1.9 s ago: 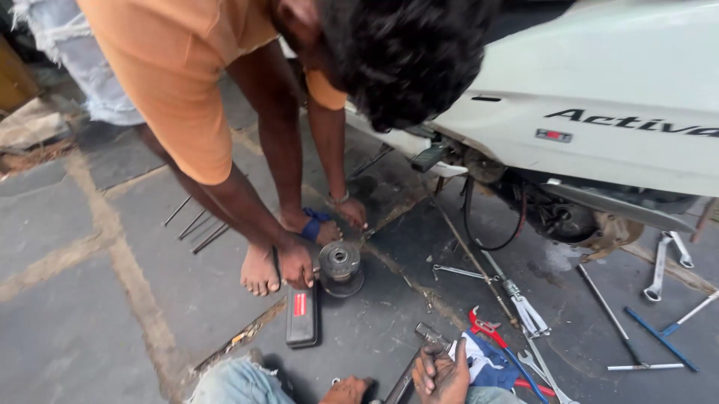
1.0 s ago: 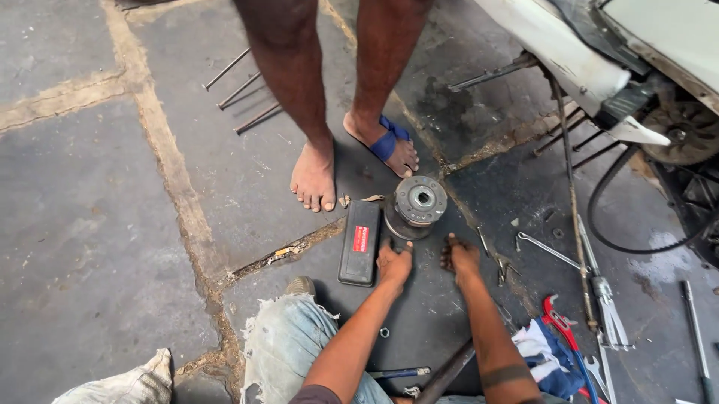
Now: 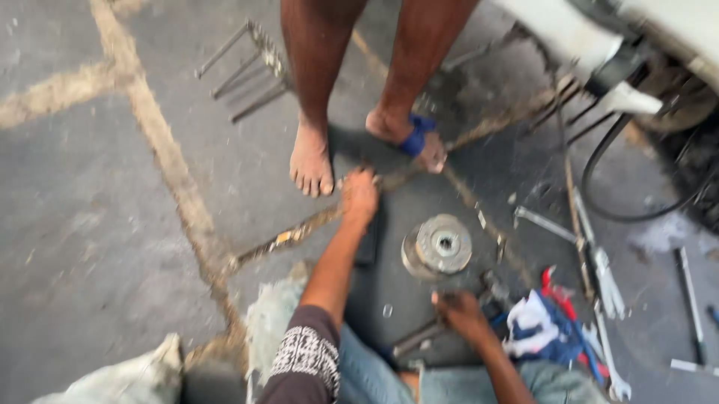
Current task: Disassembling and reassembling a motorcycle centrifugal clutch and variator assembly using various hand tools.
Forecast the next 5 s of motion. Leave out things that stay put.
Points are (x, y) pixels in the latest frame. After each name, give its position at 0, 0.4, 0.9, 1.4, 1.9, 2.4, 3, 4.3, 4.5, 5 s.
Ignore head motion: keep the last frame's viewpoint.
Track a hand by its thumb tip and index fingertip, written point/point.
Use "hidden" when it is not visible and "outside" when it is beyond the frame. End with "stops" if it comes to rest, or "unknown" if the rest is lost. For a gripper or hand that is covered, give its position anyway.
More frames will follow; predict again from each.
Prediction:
round metal clutch shoe plate: (444, 244) (444, 244) (444, 244) (444, 244) (444, 244) (437, 238) (424, 233) stops
small tan wood scrap: (364, 173) (364, 173) (454, 169) (540, 256) stops
left hand: (371, 181)/(370, 178) (338, 179)/(337, 181) (444, 193)/(445, 177) (414, 188)/(414, 175) (414, 181)/(412, 184) (466, 234)/(459, 218) (395, 295)/(385, 269) (387, 298)/(379, 270) (388, 298)/(380, 271) (389, 302)/(382, 276)
right hand: (434, 292)/(437, 296) (448, 288)/(449, 283) (445, 286)/(451, 277) (446, 287)/(453, 276) (446, 285)/(450, 275) (447, 285)/(454, 274) (440, 317)/(446, 292) (439, 311)/(445, 288) (439, 312)/(445, 289) (434, 311)/(444, 300)

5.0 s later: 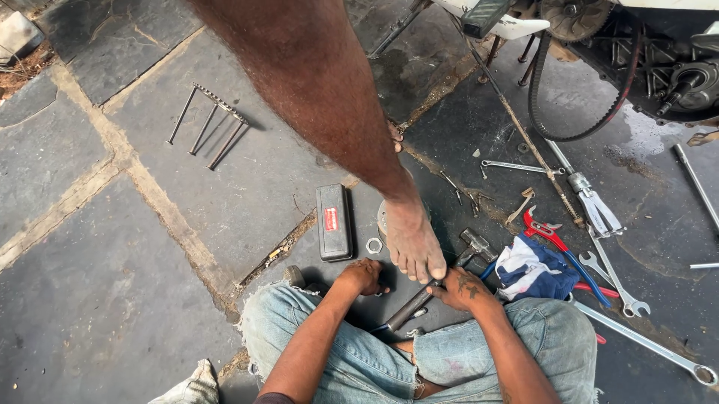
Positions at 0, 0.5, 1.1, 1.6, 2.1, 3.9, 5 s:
metal-handled hammer: (430, 288) (430, 288) (435, 286) (443, 284) (443, 284) (499, 335) (496, 278)
left hand: (388, 293)/(379, 271) (388, 291)/(378, 268) (393, 289)/(383, 265) (400, 287)/(389, 263) (401, 290)/(391, 264) outside (368, 68)/(291, 14)
right hand: (428, 290)/(440, 278) (451, 279)/(464, 276) (468, 255)/(477, 247) (534, 227)/(498, 224) (517, 242)/(504, 248) (475, 379)/(454, 365) (509, 250)/(533, 246)

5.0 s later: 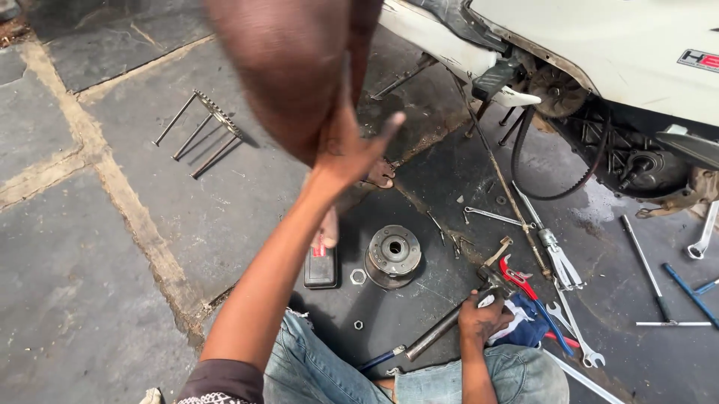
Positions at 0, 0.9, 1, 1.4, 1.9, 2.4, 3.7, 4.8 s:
left hand: (407, 115)/(344, 54) (381, 222)/(370, 244) (380, 223)/(371, 241) (379, 231)/(370, 247) (376, 233)/(370, 246) (374, 236)/(364, 248) (388, 230)/(373, 249) (391, 227)/(377, 242)
right hand: (472, 293)/(492, 292) (417, 234)/(413, 241) (413, 231)/(426, 250) (416, 236)/(426, 255) (417, 237)/(424, 255) (415, 243)/(425, 260) (413, 232)/(419, 254) (416, 236)/(426, 256)

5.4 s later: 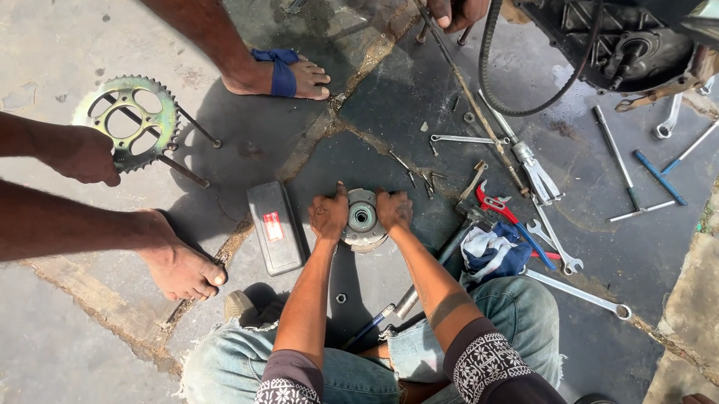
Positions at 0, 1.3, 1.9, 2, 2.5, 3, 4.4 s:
round metal clutch shoe plate: (361, 217) (362, 219) (361, 220) (360, 216) (358, 219) (354, 210) (348, 209)
left hand: (340, 183)/(332, 202) (341, 188)/(329, 200) (342, 188)/(331, 199) (342, 189)/(331, 200) (332, 191)/(327, 204) (325, 187)/(321, 201) (345, 258)/(332, 228)
right hand: (381, 188)/(397, 196) (382, 193)/(391, 200) (383, 194)/(389, 201) (381, 195)/(388, 203) (377, 188)/(382, 193) (372, 179)/(376, 181) (359, 301)/(348, 295)

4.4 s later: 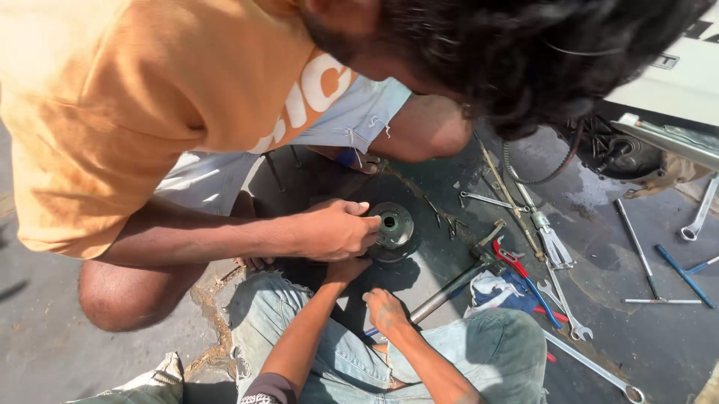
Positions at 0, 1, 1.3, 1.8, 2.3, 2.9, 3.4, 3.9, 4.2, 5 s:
left hand: (372, 264)/(367, 236) (376, 311)/(371, 300) (389, 304)/(387, 291) (403, 303)/(391, 290) (406, 307)/(398, 288) (406, 311)/(398, 292) (406, 311)/(399, 292) (408, 316)/(400, 302) stops
right hand: (377, 311)/(368, 303) (379, 289)/(382, 287) (386, 280)/(393, 274) (459, 236)/(536, 243) (450, 238)/(519, 232) (447, 241)/(515, 225) (437, 240)/(499, 223) (469, 232)/(544, 239) (472, 241)/(546, 241) (452, 241)/(519, 228)

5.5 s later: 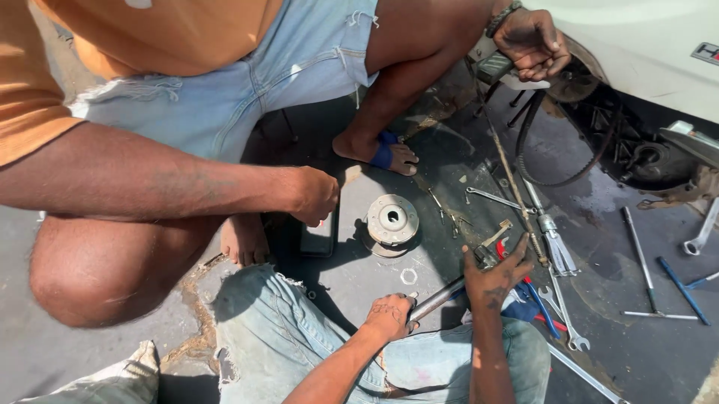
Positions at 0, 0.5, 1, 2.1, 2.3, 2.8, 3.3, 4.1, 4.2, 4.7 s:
round metal clutch shoe plate: (392, 218) (392, 218) (392, 218) (392, 218) (392, 218) (392, 218) (392, 218) (387, 204) (378, 208) (353, 249)
steel pulley with coil spring: (390, 242) (390, 242) (390, 242) (390, 242) (390, 242) (390, 242) (390, 242) (390, 242) (390, 242) (371, 197)
left hand: (415, 327)/(410, 311) (404, 281)/(376, 253) (415, 330)/(409, 312) (349, 228)/(368, 234) (376, 306)/(390, 290) (410, 296)/(397, 288) (418, 303)/(396, 278) (385, 215)/(370, 205) (371, 209)/(370, 214) (379, 254)/(352, 258)
right hand: (463, 252)/(531, 235) (456, 251)/(520, 232) (446, 255)/(495, 236) (604, 187)/(620, 207) (576, 200)/(558, 211) (465, 271)/(440, 276) (412, 374)/(394, 328) (407, 260)/(417, 244) (395, 261)/(406, 242) (377, 241)/(401, 208)

